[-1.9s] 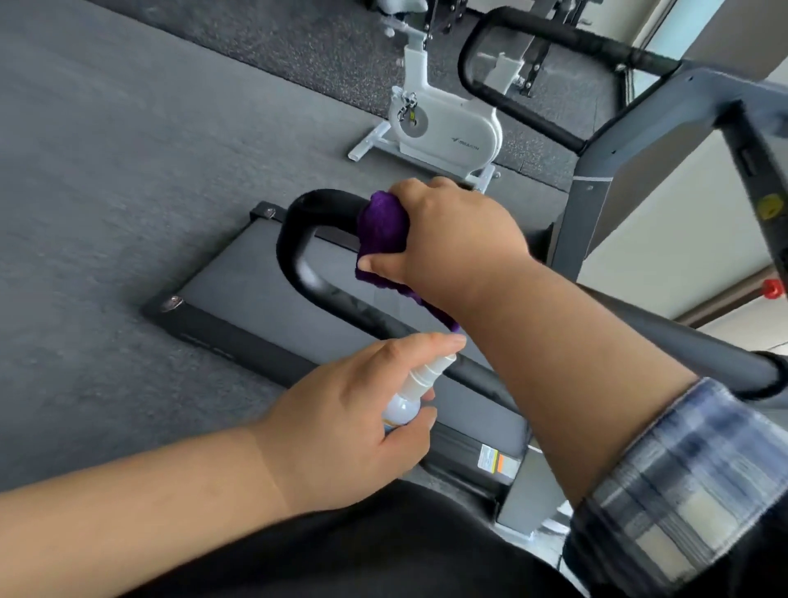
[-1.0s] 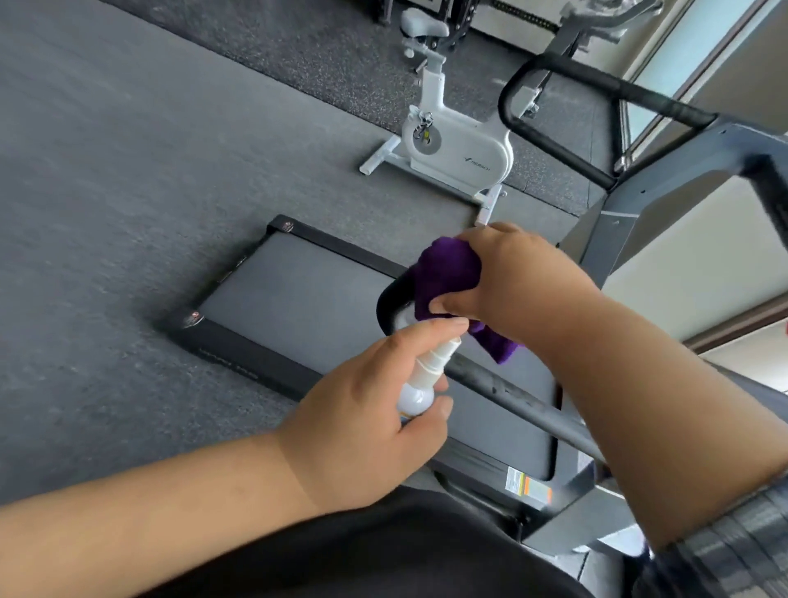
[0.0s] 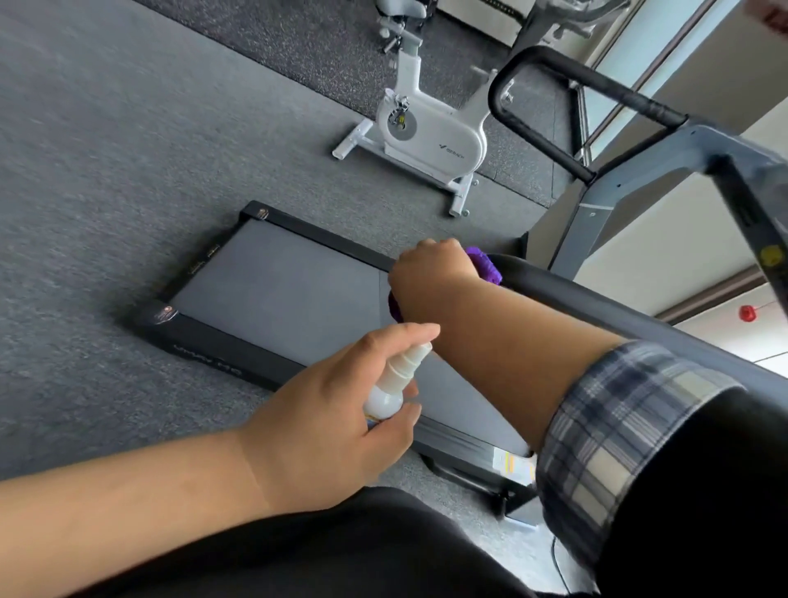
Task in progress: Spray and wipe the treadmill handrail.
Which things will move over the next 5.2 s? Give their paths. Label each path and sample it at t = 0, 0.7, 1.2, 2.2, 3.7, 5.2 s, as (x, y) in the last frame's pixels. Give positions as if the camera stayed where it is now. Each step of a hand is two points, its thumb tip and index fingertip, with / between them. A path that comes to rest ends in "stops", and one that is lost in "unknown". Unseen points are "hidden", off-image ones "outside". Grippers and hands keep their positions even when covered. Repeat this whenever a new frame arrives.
purple cleaning cloth: (481, 265) (453, 272) (526, 288) (604, 336) (657, 359) (774, 403)
small white spray bottle: (384, 398) (339, 394) (349, 364) (504, 397) (503, 391) outside
left hand: (426, 419)/(454, 358) (380, 403)/(404, 327) (386, 380)/(415, 289) (525, 418)/(581, 355) (518, 418)/(578, 358) outside
right hand: (404, 295)/(405, 286) (396, 307)/(401, 307) (496, 303)/(505, 245) (622, 299)/(612, 286) (676, 321)/(666, 311) (768, 425)/(766, 356)

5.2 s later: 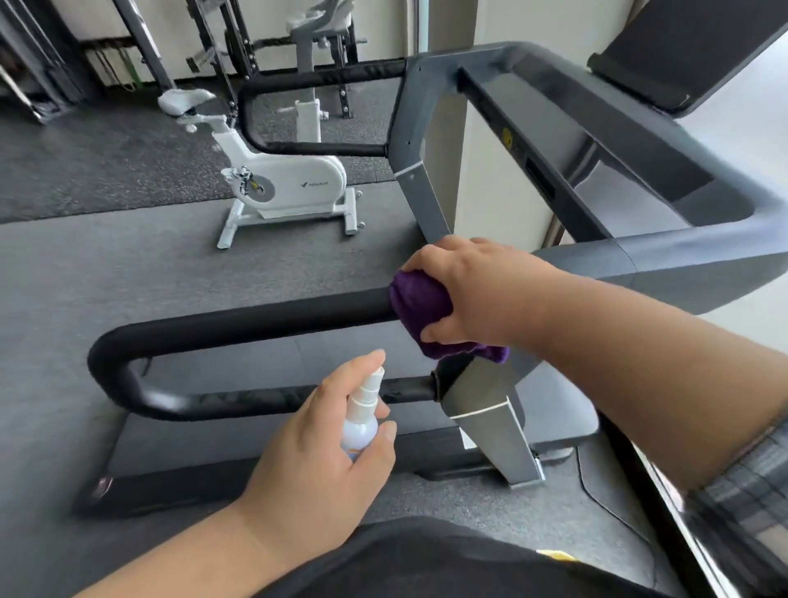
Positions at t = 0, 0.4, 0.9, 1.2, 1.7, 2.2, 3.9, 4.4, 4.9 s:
purple cleaning cloth: (427, 311) (382, 318) (410, 318) (363, 316) (346, 314) (209, 333) (150, 359) (152, 495) (245, 470)
small white spray bottle: (357, 430) (327, 453) (343, 451) (374, 435) (332, 422) (168, 433) outside outside (90, 491)
left hand: (397, 437)/(395, 366) (364, 450)/(349, 378) (378, 443)/(363, 373) (402, 427)/(398, 357) (367, 417)/(353, 345) (211, 422)/(181, 353) outside outside (140, 489)/(96, 416)
right hand: (420, 337)/(408, 270) (366, 347)/(359, 275) (424, 374)/(379, 273) (375, 350)/(351, 282) (343, 351)/(331, 276) (221, 348)/(204, 300) (129, 421)/(139, 412) (141, 518)/(140, 457) (221, 484)/(289, 414)

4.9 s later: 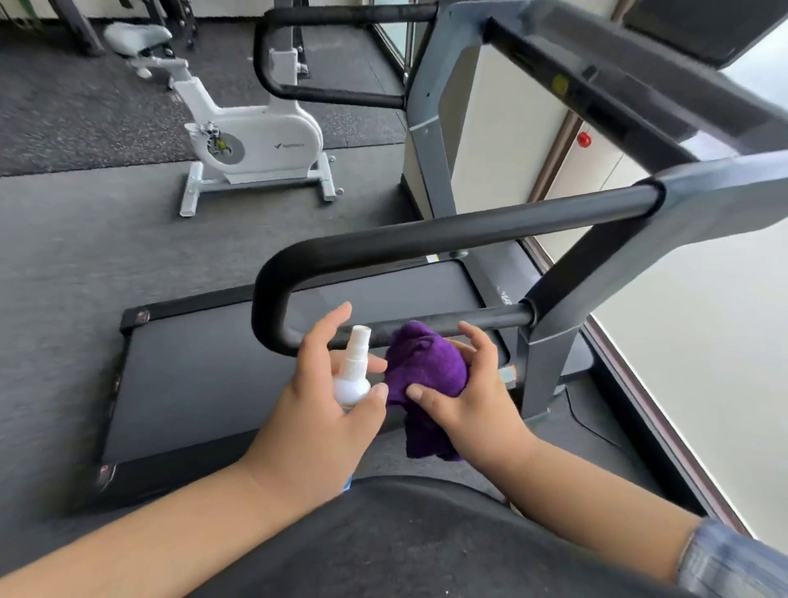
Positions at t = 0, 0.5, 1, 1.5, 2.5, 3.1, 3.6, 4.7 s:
purple cleaning cloth: (426, 380) (517, 284) (498, 319) (493, 325) (484, 319) (443, 326) (397, 335) (329, 313)
small white spray bottle: (351, 388) (447, 342) (492, 317) (491, 338) (490, 342) (473, 350) (424, 373) (334, 416)
left hand: (381, 388)/(358, 311) (465, 346)/(454, 276) (500, 322)/(487, 256) (511, 338)/(500, 315) (507, 341)/(508, 324) (479, 352)/(481, 295) (432, 371)/(436, 318) (355, 408)/(352, 354)
right hand: (408, 394)/(457, 327) (499, 312)/(528, 247) (496, 322)/(479, 284) (496, 306)/(469, 294) (489, 330)/(469, 297) (447, 346)/(419, 305) (405, 357)/(376, 313) (322, 311)/(323, 286)

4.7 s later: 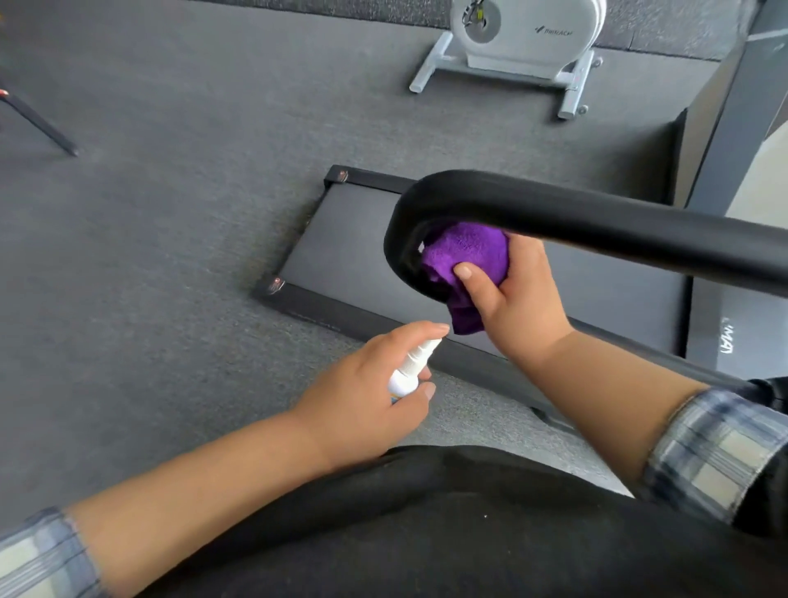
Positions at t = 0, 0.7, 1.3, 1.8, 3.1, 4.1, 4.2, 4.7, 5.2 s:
purple cleaning cloth: (465, 265) (429, 281) (521, 309) (562, 331) (657, 365) (409, 262) (411, 270) (477, 281) (662, 356)
small white spray bottle: (403, 382) (362, 342) (361, 349) (454, 392) (611, 478) (372, 337) (376, 340) (475, 381) (527, 354)
left hand: (431, 384)/(454, 334) (391, 359)/(420, 311) (389, 374)/(424, 324) (477, 416)/(527, 373) (631, 483)/(713, 444) (396, 361)/(436, 313) (399, 363)/(440, 317) (495, 409)/(558, 368) (543, 373)/(596, 338)
right hand: (457, 260)/(477, 230) (430, 304)/(430, 237) (400, 294)/(429, 238) (493, 327)/(512, 286) (632, 382)/(649, 325) (397, 259)/(429, 226) (401, 280)/(438, 229) (465, 337)/(486, 271) (640, 379)/(671, 328)

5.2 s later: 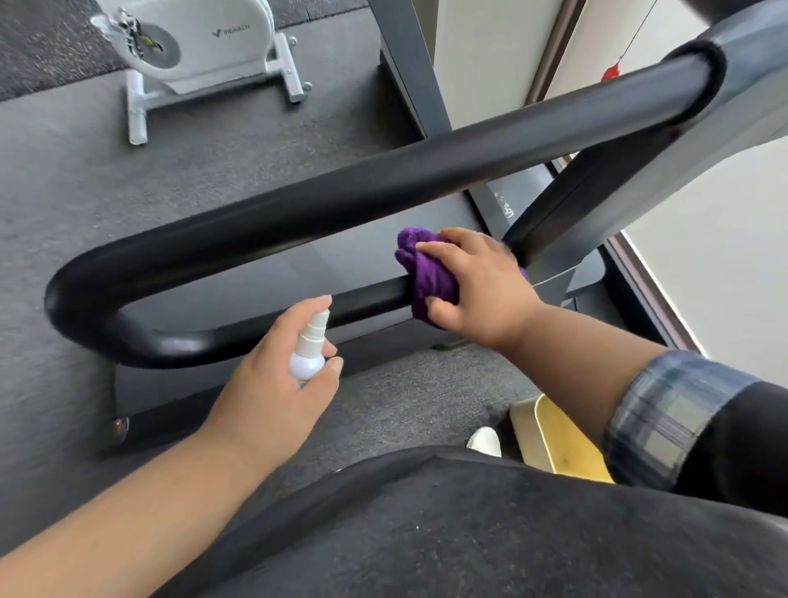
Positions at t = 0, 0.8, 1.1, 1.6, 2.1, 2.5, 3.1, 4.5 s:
purple cleaning cloth: (427, 274) (436, 275) (389, 289) (167, 349) (241, 314) (395, 286) (347, 335) (417, 416)
small white spray bottle: (307, 363) (307, 358) (246, 395) (110, 470) (199, 420) (256, 395) (205, 378) (367, 288)
left hand: (340, 362)/(341, 314) (341, 352)/(330, 293) (281, 384)/(264, 332) (171, 453)/(121, 406) (248, 412)/(222, 366) (297, 391)/(285, 341) (227, 374)/(215, 317) (356, 302)/(371, 261)
right hand: (424, 303)/(422, 248) (429, 282)/(421, 255) (380, 299)/(378, 269) (148, 362)/(157, 311) (271, 363)/(251, 307) (406, 314)/(392, 264) (358, 346)/(338, 298) (428, 431)/(397, 387)

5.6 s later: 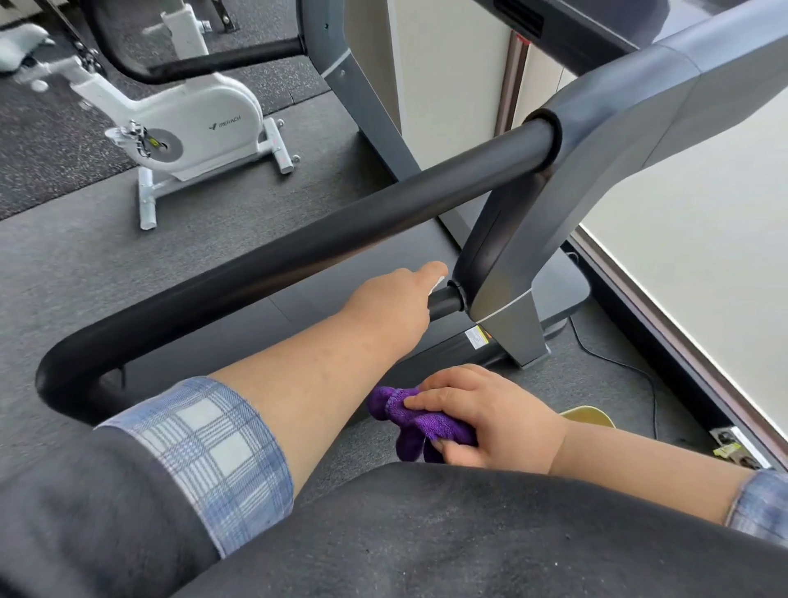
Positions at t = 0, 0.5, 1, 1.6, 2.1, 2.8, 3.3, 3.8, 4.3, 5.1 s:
purple cleaning cloth: (419, 423) (441, 349) (398, 319) (305, 354) (254, 376) (216, 390) (253, 376) (218, 390) (384, 323) (250, 378)
small white spray bottle: (435, 286) (375, 312) (284, 424) (289, 457) (220, 494) (206, 502) (228, 475) (268, 471) (339, 444) (281, 466)
left hand: (416, 299)/(435, 268) (386, 317)/(387, 270) (306, 425)/(284, 366) (301, 467)/(291, 391) (236, 504)/(225, 430) (201, 527)/(223, 453) (219, 501)/(243, 446) (258, 484)/(290, 432) (341, 449)/(356, 401) (281, 470)/(295, 419)
right hand: (431, 440)/(407, 398) (448, 355)/(434, 313) (393, 346)/(384, 287) (306, 393)/(292, 324) (242, 413)/(245, 349) (194, 419)/(206, 362) (243, 410)/(249, 350) (202, 421)/(204, 360) (379, 352)/(375, 295) (238, 411)/(228, 348)

